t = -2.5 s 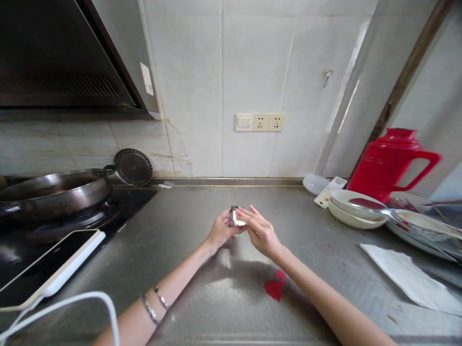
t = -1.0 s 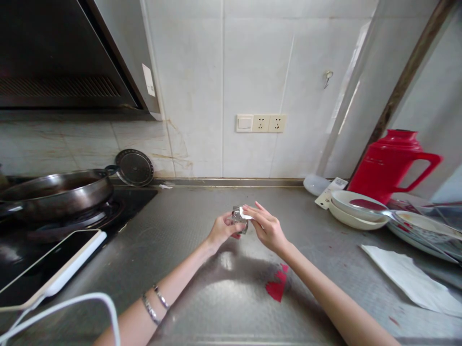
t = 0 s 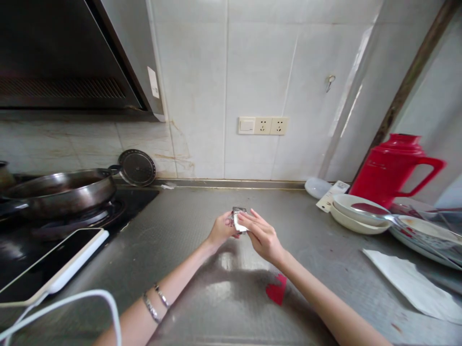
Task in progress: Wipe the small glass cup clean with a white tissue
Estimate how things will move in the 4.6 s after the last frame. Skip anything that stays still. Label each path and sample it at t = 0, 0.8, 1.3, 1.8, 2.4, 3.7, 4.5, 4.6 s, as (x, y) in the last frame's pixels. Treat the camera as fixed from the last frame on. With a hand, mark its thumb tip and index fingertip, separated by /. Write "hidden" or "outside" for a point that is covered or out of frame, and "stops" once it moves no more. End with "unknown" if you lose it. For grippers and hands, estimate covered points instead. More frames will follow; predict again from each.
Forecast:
small folded white tissue: (240, 223) (249, 210) (245, 206) (247, 209) (245, 211) (246, 216) stops
left hand: (247, 227)/(244, 215) (251, 234)/(247, 218) (242, 217)/(246, 221) (245, 244)/(227, 199) (249, 243)/(240, 213) (251, 239)/(241, 217) (251, 244)/(242, 216) (251, 246)/(243, 217)
right hand: (249, 228)/(237, 221) (254, 213)/(246, 211) (238, 235)/(242, 206) (241, 227)/(239, 213) (249, 212)/(240, 214) (248, 221)/(241, 217) stops

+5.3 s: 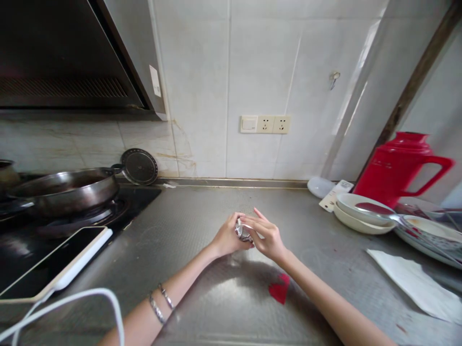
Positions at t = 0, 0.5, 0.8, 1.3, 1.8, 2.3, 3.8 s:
left hand: (253, 248)/(247, 219) (256, 244)/(247, 220) (255, 244)/(247, 219) (253, 240)/(244, 218) (252, 238)/(243, 218) (253, 236)/(241, 216) (250, 234)/(241, 213)

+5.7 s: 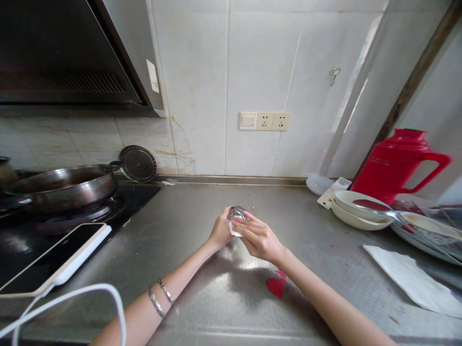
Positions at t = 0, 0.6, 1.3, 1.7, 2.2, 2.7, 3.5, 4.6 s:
small folded white tissue: (235, 230) (247, 213) (243, 217) (243, 217) (246, 215) (246, 213) (246, 208) (248, 209)
left hand: (244, 226)/(239, 213) (249, 224)/(242, 213) (248, 222)/(239, 212) (245, 221)/(243, 213) (243, 221)/(244, 215) (247, 224)/(243, 215) (242, 217)/(245, 214) (250, 241)/(232, 202)
right hand: (242, 235)/(230, 231) (251, 221)/(241, 215) (250, 222)/(239, 217) (250, 223)/(240, 217) (251, 221)/(242, 213) (250, 218)/(241, 213) (237, 235)/(240, 205) (240, 219)/(237, 214)

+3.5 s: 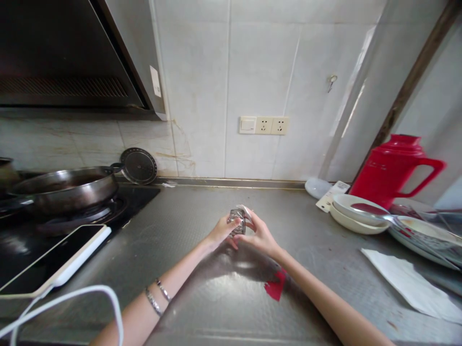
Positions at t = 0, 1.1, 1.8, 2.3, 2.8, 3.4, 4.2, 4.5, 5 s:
left hand: (241, 219)/(245, 217) (249, 244)/(231, 205) (249, 241)/(238, 213) (247, 241)/(239, 214) (249, 241)/(239, 214) (250, 242)/(240, 213) (249, 242)/(242, 215) (250, 244)/(241, 214) (252, 246)/(242, 215)
right hand: (236, 238)/(239, 208) (239, 222)/(237, 217) (245, 215)/(240, 215) (247, 221)/(238, 220) (248, 219)/(240, 217) (250, 215)/(243, 213) (249, 222)/(238, 218) (250, 216)/(243, 220) (250, 214)/(246, 222)

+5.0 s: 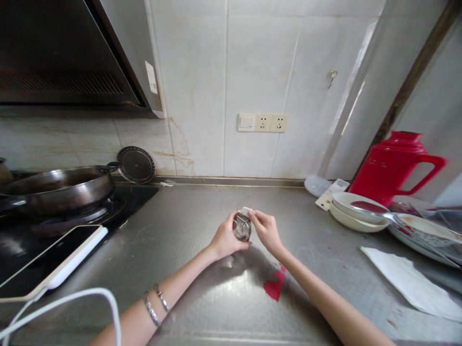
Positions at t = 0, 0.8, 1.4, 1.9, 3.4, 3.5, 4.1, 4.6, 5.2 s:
small folded white tissue: (246, 211) (243, 216) (246, 213) (244, 217) (244, 214) (243, 214) (240, 220) stops
left hand: (250, 245)/(241, 214) (250, 244)/(246, 217) (254, 240)/(244, 214) (252, 234)/(244, 219) (250, 233)/(242, 215) (250, 233)/(241, 216) (249, 241)/(244, 218) stops
right hand: (249, 213)/(245, 222) (248, 221)/(237, 216) (251, 220)/(241, 215) (251, 225)/(241, 217) (250, 222)/(241, 214) (249, 223)/(240, 216) (248, 227)/(236, 221) stops

